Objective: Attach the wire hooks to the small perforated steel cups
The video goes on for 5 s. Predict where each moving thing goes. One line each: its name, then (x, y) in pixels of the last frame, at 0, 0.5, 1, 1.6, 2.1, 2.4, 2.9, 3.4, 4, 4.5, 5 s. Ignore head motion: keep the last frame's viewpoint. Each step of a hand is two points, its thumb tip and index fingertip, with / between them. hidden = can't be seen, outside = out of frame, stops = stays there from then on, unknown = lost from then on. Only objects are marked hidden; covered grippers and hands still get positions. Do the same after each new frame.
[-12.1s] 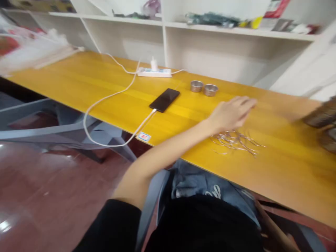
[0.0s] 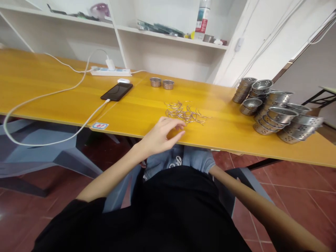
small perforated steel cup: (251, 105) (251, 105) (251, 105) (251, 105) (251, 105) (257, 104) (242, 97) (226, 89) (200, 100) (199, 101) (196, 101)
left hand: (183, 133)/(184, 128) (180, 132)/(182, 129) (180, 133)/(182, 129) (198, 95)/(194, 94) (186, 92)/(185, 94) (186, 94)/(186, 95) (186, 96)/(186, 98) (188, 100)/(186, 98) (185, 102)/(183, 102) (183, 104)/(186, 100) (181, 98)/(183, 91)

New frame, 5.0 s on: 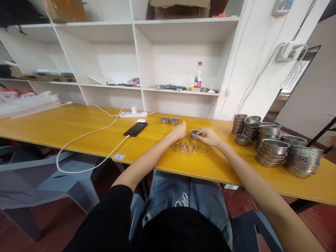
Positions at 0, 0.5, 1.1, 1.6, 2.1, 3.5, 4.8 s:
left hand: (183, 132)/(184, 126) (195, 128)/(198, 129) (199, 128)/(199, 127) (201, 139)/(196, 125) (198, 138)/(199, 123) (198, 140)/(201, 128) (198, 139)/(200, 128)
right hand: (196, 136)/(196, 138) (198, 126)/(198, 128) (198, 130)/(198, 131) (199, 124)/(201, 128) (201, 126)/(203, 130) (199, 126)/(203, 134) (197, 129)/(205, 136)

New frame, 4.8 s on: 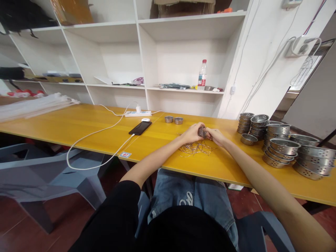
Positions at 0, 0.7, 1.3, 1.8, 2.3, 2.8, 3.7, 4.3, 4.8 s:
small perforated steel cup: (202, 132) (202, 132) (202, 132) (199, 129) (169, 114) (169, 117) stops
small perforated steel cup: (249, 139) (249, 139) (249, 139) (249, 139) (249, 139) (249, 139) (243, 136) (207, 132) (206, 131)
left hand: (202, 139)/(205, 128) (202, 139)/(205, 129) (204, 140)/(205, 126) (202, 134)/(202, 124) (171, 115)/(169, 112) (171, 117)/(170, 116) (197, 136)/(197, 135) (200, 142)/(197, 141) (197, 143)/(197, 142)
right hand: (202, 128)/(209, 136) (202, 128)/(208, 137) (203, 129)/(205, 130) (203, 131)/(199, 131) (204, 134)/(201, 135) (203, 135)/(201, 138) (226, 135)/(227, 133) (208, 130)/(207, 134) (201, 138)/(206, 141)

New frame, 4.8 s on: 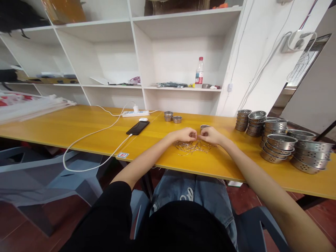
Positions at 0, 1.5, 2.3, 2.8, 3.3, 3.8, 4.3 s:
left hand: (195, 141)/(195, 140) (197, 138)/(197, 138) (193, 135)/(194, 136) (193, 133)/(197, 135) (196, 132)/(200, 133) (196, 132)/(198, 133) (197, 128)/(197, 130)
right hand: (199, 136)/(204, 139) (201, 141)/(199, 140) (203, 134)/(202, 137) (205, 134)/(203, 136) (201, 132)/(198, 135) (201, 131)/(200, 134) (198, 130)/(198, 131)

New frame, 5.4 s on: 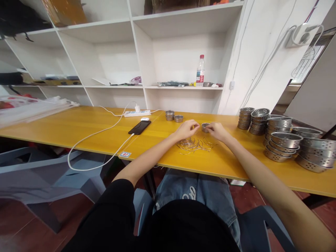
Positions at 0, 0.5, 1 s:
small perforated steel cup: (206, 127) (200, 129) (197, 129)
left hand: (198, 127)/(199, 129) (200, 133)/(197, 123) (202, 135)/(200, 125)

